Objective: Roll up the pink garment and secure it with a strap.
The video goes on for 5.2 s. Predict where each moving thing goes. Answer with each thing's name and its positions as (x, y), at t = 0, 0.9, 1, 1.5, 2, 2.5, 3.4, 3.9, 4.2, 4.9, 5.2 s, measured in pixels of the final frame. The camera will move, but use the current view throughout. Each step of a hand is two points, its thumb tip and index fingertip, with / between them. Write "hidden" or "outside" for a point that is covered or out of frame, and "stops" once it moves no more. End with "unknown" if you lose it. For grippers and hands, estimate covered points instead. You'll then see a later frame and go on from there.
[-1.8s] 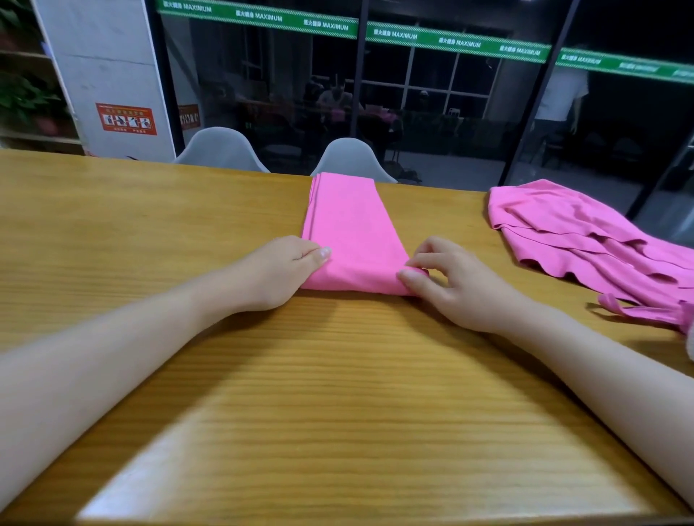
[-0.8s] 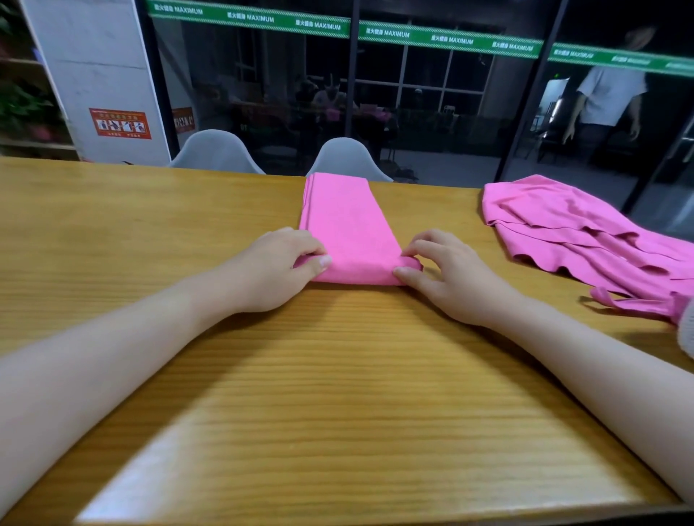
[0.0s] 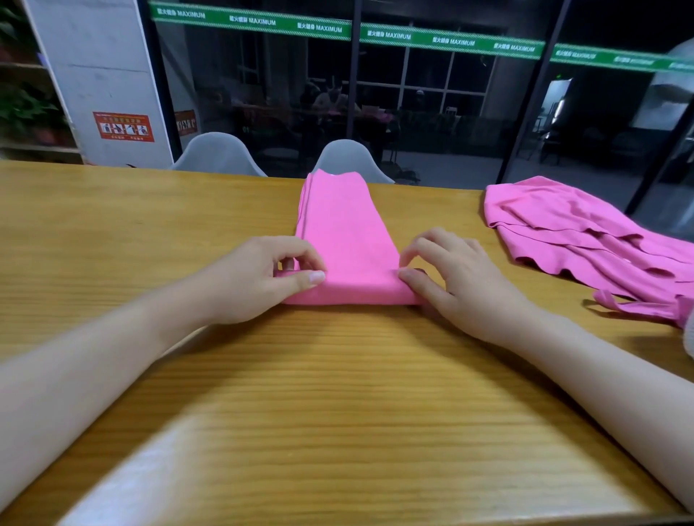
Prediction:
left hand: (318, 276)/(323, 279) (322, 271)/(324, 256) (321, 261)/(324, 262) (331, 280)/(320, 280) (335, 266)/(325, 278) (330, 275)/(318, 263) (336, 278)/(315, 281) (328, 261)/(316, 264) (326, 258)/(314, 274) (330, 292)/(321, 262) (331, 299)/(318, 265)
right hand: (401, 270)/(401, 271) (391, 270)/(395, 261) (386, 279)/(393, 252) (389, 281)/(410, 296) (389, 290)/(402, 277) (385, 260)/(402, 277) (382, 278)/(391, 259) (369, 277)/(386, 266) (363, 295)/(388, 269) (368, 302)/(397, 272) (371, 294)/(393, 286)

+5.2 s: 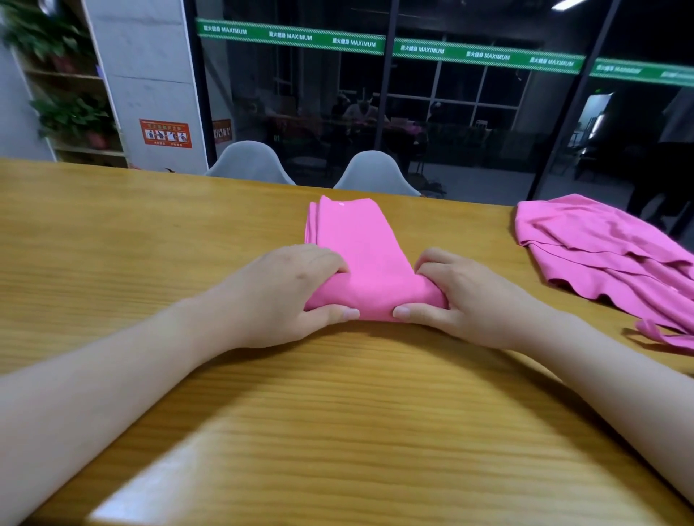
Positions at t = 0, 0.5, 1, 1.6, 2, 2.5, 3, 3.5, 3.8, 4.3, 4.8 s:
pink garment with strap: (363, 269) (365, 271) (358, 274) (364, 276) (371, 276) (370, 280) (364, 285) (368, 288) (367, 289) (360, 291) (359, 287)
left hand: (357, 311)/(344, 275) (354, 327)/(346, 275) (360, 311)/(346, 280) (358, 319)/(337, 279) (360, 322)/(329, 278) (361, 334)/(332, 278) (366, 331)/(338, 288) (365, 338)/(328, 290) (353, 340)/(332, 285) (354, 332)/(326, 287) (349, 329)/(332, 287)
right hand: (397, 308)/(418, 301) (392, 311)/(412, 299) (396, 324)/(409, 284) (396, 331)/(420, 283) (395, 286)/(432, 306) (391, 321)/(429, 302) (396, 343)/(414, 293) (392, 344)/(405, 289) (388, 335)/(405, 302) (387, 338)/(395, 283) (386, 333)/(396, 275)

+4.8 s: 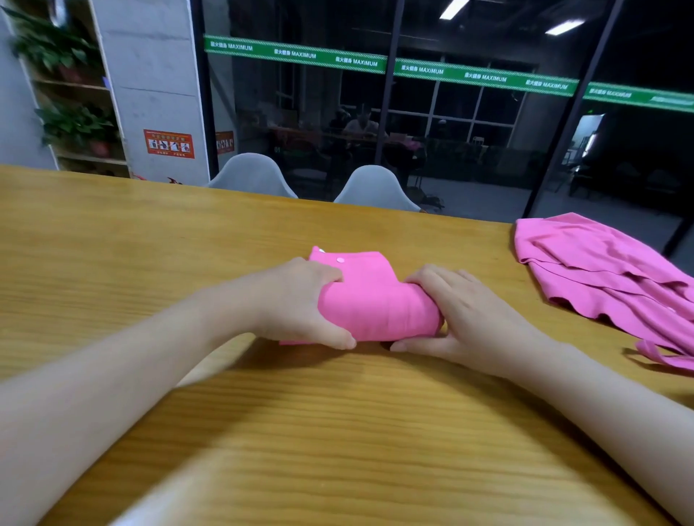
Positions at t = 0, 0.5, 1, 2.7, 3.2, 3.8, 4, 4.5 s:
pink garment with strap: (367, 304) (370, 300) (365, 307) (364, 317) (356, 324) (371, 317) (378, 308) (396, 301)
left hand: (357, 346)/(340, 303) (364, 340)/(344, 280) (362, 342)/(336, 284) (349, 358)/(330, 297) (342, 368)/(335, 307) (355, 356)/(350, 304) (381, 343)/(358, 310) (390, 335)/(401, 275)
right hand: (394, 350)/(403, 292) (396, 335)/(401, 290) (401, 306)/(395, 302) (383, 330)/(383, 295) (376, 344)/(376, 298) (376, 337)/(382, 307) (392, 349)/(386, 278) (411, 326)/(403, 274)

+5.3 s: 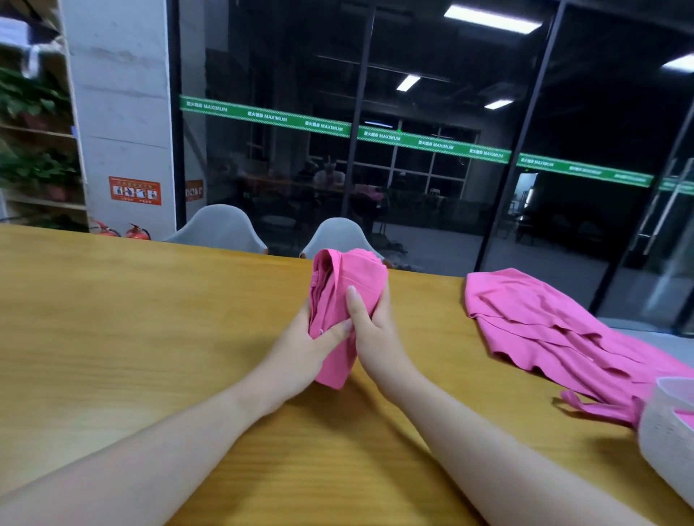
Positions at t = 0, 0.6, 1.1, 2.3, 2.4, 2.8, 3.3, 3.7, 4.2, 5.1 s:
pink garment with strap: (343, 309) (366, 309) (366, 322) (371, 321) (372, 320) (356, 320) (359, 321) (343, 321) (351, 324) (363, 339)
left hand: (357, 319)/(344, 284) (375, 382)/(360, 297) (342, 307)/(339, 287) (361, 324)/(343, 324) (353, 313)/(342, 319) (286, 281)/(323, 303) (328, 284)/(369, 292) (321, 277)/(362, 292) (323, 283)/(354, 289) (331, 290)/(363, 302)
right hand: (348, 290)/(364, 266) (322, 318)/(371, 276) (336, 320)/(372, 285) (343, 318)/(381, 287) (348, 320)/(381, 288) (340, 328)/(366, 294) (336, 334)/(368, 271) (342, 306)/(362, 259) (333, 322)/(346, 295) (339, 321)/(346, 295)

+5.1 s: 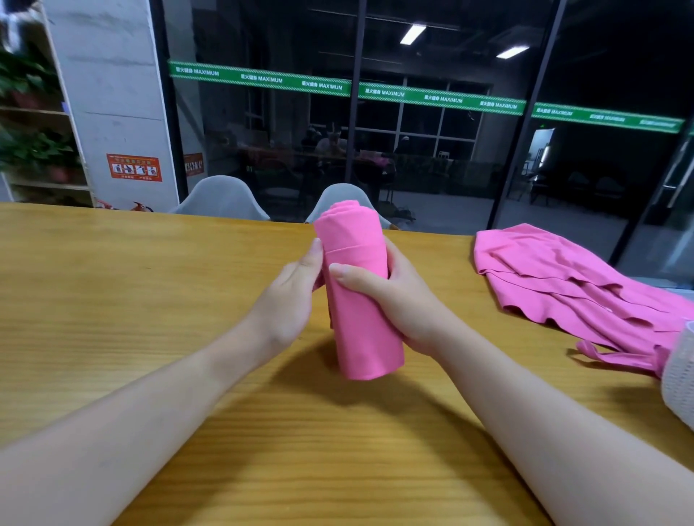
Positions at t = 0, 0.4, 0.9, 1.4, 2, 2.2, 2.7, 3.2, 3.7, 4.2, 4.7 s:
pink garment with strap: (360, 293) (368, 288) (373, 285) (354, 286) (347, 280) (339, 284) (333, 298) (337, 291) (350, 290) (362, 283) (362, 284)
left hand: (323, 241)/(360, 254) (322, 259)/(332, 268) (282, 232)/(292, 237) (298, 221)/(316, 216) (324, 239)/(337, 222) (326, 238)/(331, 223) (301, 230)/(316, 233) (285, 237)/(275, 263) (328, 253)/(319, 267) (320, 239)/(302, 260) (325, 232)/(313, 257)
right hand: (332, 272)/(341, 247) (345, 270)/(353, 248) (350, 266)/(360, 249) (331, 301)/(339, 217) (331, 304)/(329, 227) (332, 308)/(327, 238) (327, 323)/(315, 250) (327, 316)/(322, 242) (330, 312)/(334, 250) (331, 285)/(347, 229) (334, 271)/(349, 233)

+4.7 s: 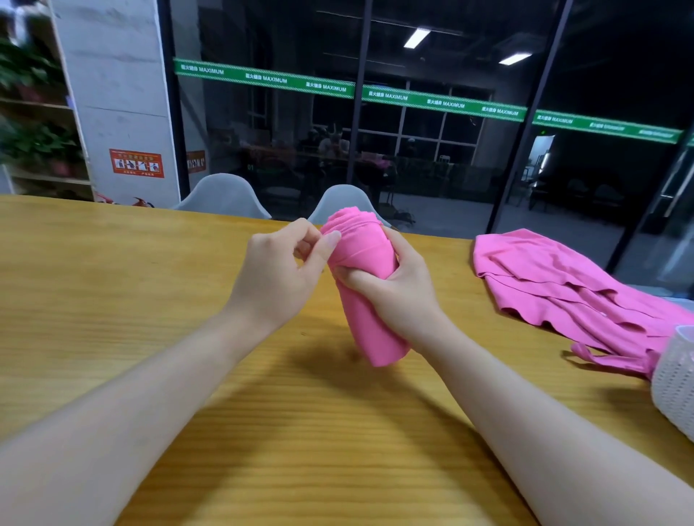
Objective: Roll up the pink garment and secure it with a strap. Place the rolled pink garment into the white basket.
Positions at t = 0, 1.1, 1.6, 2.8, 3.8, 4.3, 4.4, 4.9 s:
pink garment with strap: (367, 282) (359, 295) (352, 296) (352, 300) (362, 277) (363, 288) (366, 287) (498, 286)
left hand: (332, 231)/(320, 255) (354, 264)/(344, 280) (323, 252)/(324, 270) (342, 249)/(348, 258) (347, 261)/(332, 234) (360, 282)/(340, 255) (364, 282)/(344, 253) (500, 279)/(484, 228)
right hand: (339, 270)/(355, 233) (327, 285)/(363, 246) (350, 266)/(325, 289) (360, 248)/(347, 286) (383, 243)/(353, 264) (393, 265)/(400, 253) (394, 263)/(398, 253) (511, 279)/(558, 209)

